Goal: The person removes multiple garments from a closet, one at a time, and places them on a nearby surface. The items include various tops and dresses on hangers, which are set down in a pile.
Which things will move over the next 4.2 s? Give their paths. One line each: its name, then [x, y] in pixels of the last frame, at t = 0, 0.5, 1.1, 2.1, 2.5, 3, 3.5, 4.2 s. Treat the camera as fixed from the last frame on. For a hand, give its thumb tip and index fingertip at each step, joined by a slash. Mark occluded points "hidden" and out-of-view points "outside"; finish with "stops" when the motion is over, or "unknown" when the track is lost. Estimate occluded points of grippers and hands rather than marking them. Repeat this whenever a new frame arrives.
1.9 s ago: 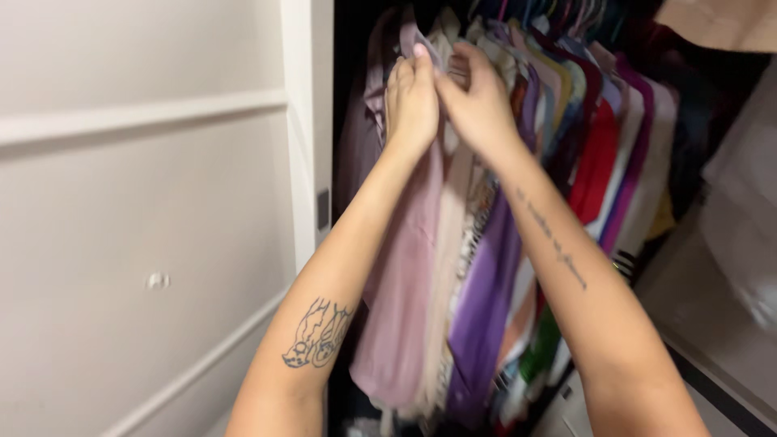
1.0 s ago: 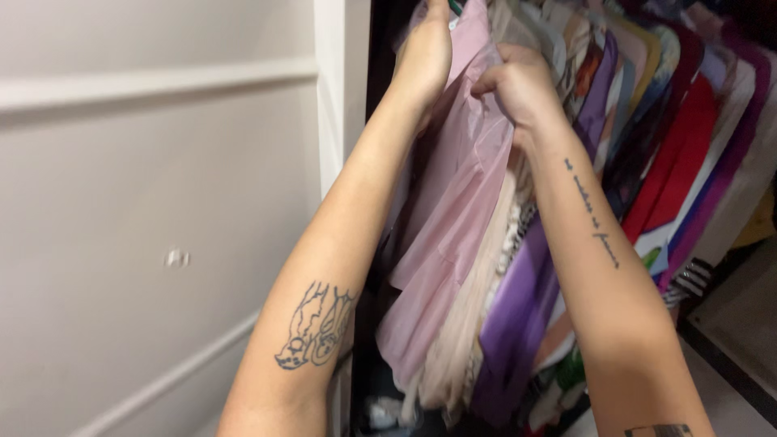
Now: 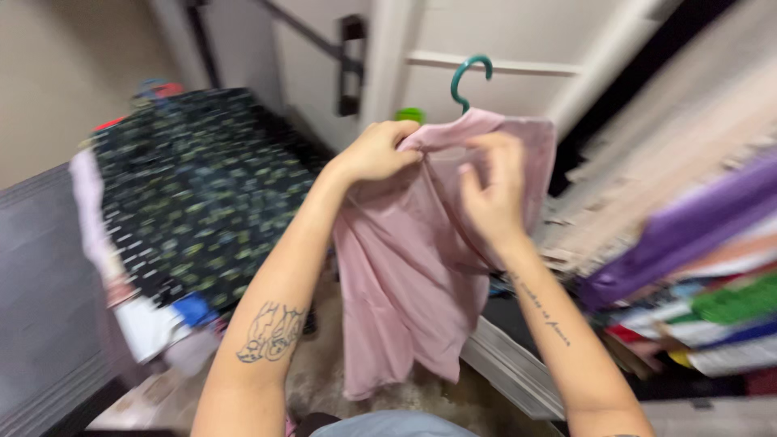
sheer pink blouse on a teal hanger: [419, 249] [212, 238] [95, 143] [209, 174] [206, 170] [161, 167] stops
left hand: [418, 155]/[419, 140] [154, 159]/[162, 144] [60, 105]/outside [182, 159]/[146, 156] [165, 161]/[146, 159] [148, 138]/[157, 134] [303, 147]/[330, 165] [768, 149]/[767, 170]
right hand: [463, 170]/[472, 142] [301, 134]/[289, 122] outside [219, 108]/[216, 104] [227, 110]/[227, 90] [244, 135]/[250, 116] [351, 190]/[354, 176] [775, 215]/outside

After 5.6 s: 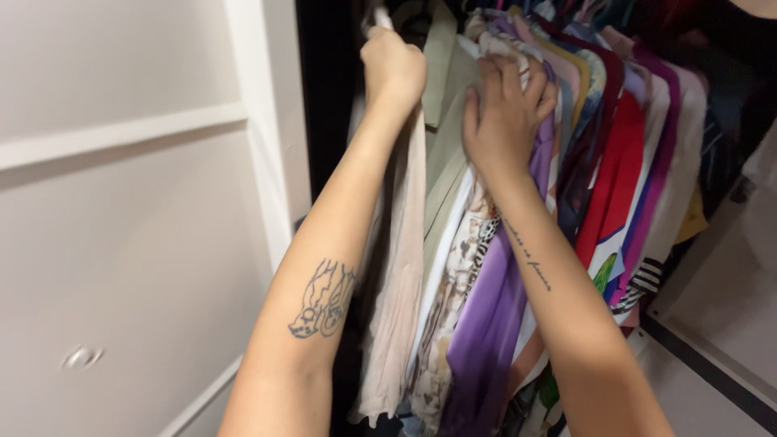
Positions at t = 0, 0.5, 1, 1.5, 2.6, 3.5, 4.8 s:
beige crinkled top on a black hanger: [398, 255] [372, 396] outside outside outside outside outside
left hand: [402, 46]/[385, 36] [373, 224]/[366, 220] outside unknown
right hand: [469, 94]/[482, 60] [436, 216]/[447, 162] [321, 429]/[309, 410] outside outside outside outside

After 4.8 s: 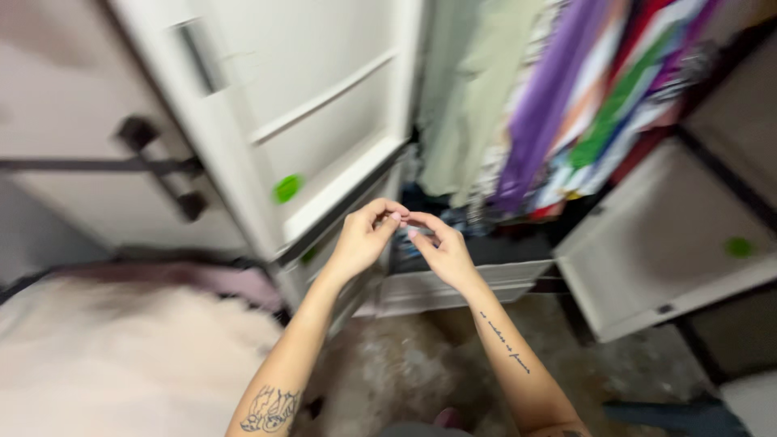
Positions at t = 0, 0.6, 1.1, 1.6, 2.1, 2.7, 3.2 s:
sage green shirt on a black hanger: [467, 103] [467, 103] [467, 103] outside [462, 11] [441, 192] [350, 265]
left hand: [398, 214]/[404, 212] [536, 33]/[531, 32] outside outside outside [458, 98]/[451, 75] [317, 271]/[324, 243]
right hand: [411, 234]/[406, 215] [598, 77]/[604, 43] outside outside outside [474, 138]/[461, 115] [372, 167]/[364, 139]

